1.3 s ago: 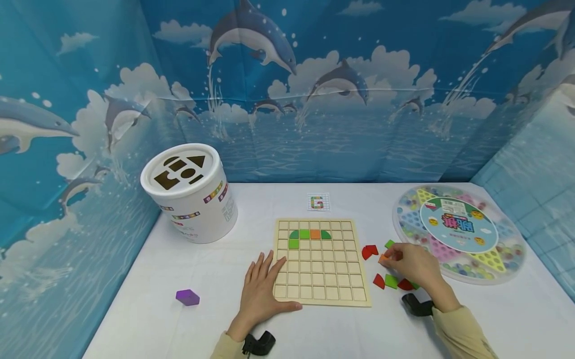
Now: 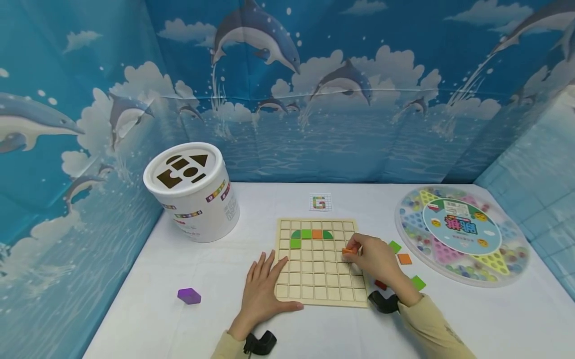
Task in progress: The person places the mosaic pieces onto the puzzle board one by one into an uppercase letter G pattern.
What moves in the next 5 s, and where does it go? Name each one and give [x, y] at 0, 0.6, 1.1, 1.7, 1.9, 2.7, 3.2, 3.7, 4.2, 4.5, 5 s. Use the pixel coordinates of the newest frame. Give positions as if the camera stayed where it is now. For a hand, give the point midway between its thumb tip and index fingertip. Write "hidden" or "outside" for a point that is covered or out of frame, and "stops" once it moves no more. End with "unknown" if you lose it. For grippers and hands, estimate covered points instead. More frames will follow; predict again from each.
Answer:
orange square tile: [349, 251] [302, 255] [295, 255] stops
green square tile: [394, 246] [394, 246] [394, 246] [394, 246] [394, 246] [395, 245] [395, 244] [390, 250] [391, 252] [390, 252] [341, 256]
right hand: [354, 254] [310, 253] [304, 252] [308, 255] [309, 256] [369, 244] [400, 247] [399, 253] [399, 256] [396, 255] [346, 259]

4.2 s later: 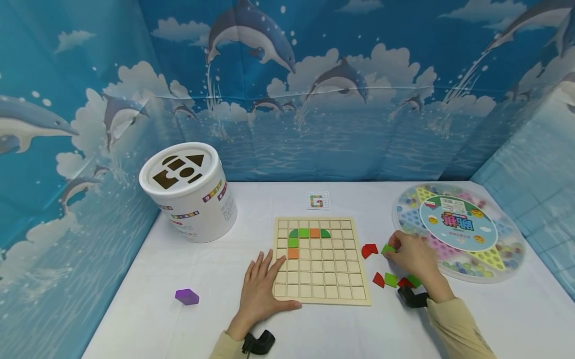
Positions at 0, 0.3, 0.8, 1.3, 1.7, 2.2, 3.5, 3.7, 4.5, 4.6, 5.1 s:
green square tile: [388, 250] [387, 250] [339, 254] [300, 264] [293, 265] stops
right hand: [396, 253] [394, 253] [344, 258] [309, 266] [302, 266] [303, 264] [344, 260] [367, 254] [383, 253] [385, 255] [379, 259]

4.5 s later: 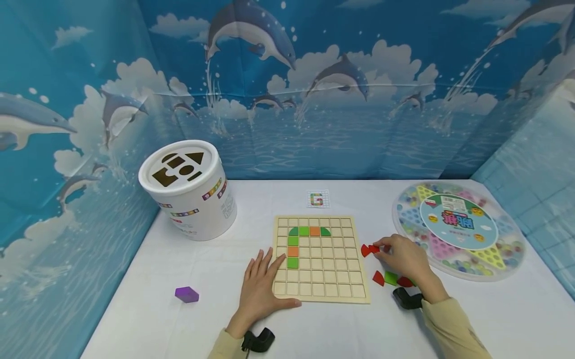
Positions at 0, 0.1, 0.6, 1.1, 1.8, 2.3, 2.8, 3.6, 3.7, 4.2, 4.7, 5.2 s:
red quarter-circle tile: [374, 249] [376, 251] [373, 254] [321, 265] [292, 275] stops
right hand: [383, 251] [385, 254] [379, 257] [329, 270] [301, 273] [303, 273] [302, 277] [303, 276] [303, 276] [325, 270] [375, 263] [398, 279]

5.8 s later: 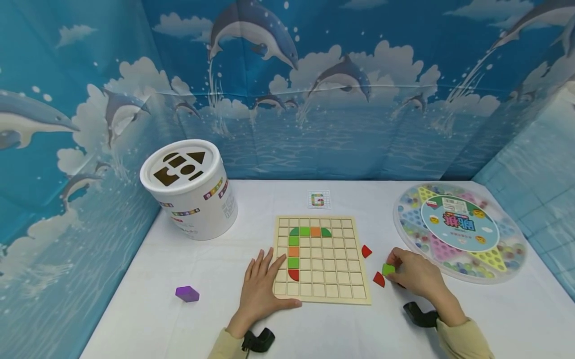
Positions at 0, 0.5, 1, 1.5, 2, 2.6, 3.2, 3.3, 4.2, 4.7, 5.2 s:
green square tile: [388, 270] [389, 266] [342, 266] [306, 273] stops
right hand: [397, 273] [395, 267] [351, 269] [316, 273] [315, 273] [316, 275] [317, 276] [317, 276] [383, 260] [410, 264] [416, 268]

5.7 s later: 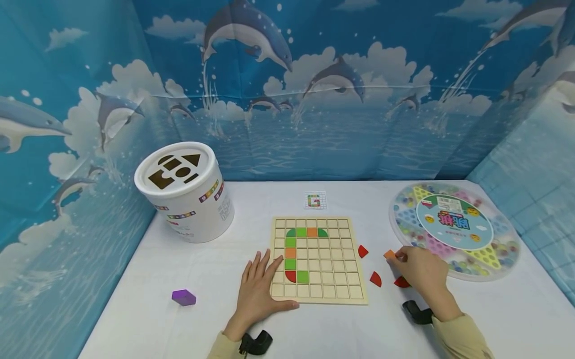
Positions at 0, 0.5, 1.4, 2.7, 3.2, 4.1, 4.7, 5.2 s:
orange square tile: [391, 256] [391, 257] [367, 252] [316, 277] stops
right hand: [403, 262] [402, 262] [376, 252] [325, 276] [326, 277] [334, 276] [381, 258] [380, 277]

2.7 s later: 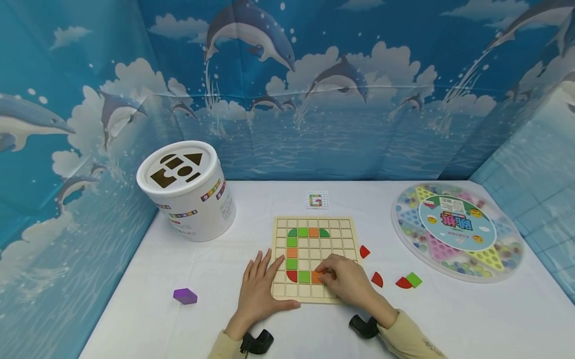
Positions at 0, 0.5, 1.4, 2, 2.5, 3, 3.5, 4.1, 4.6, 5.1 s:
red quarter-circle tile: [377, 279] [377, 279] [377, 279] [377, 279] [377, 277] [379, 275] [359, 269] [329, 274] stops
right hand: [326, 276] [328, 278] [336, 276] [383, 258] [382, 278] [384, 278] [368, 272] [340, 274] [339, 276] [336, 279]

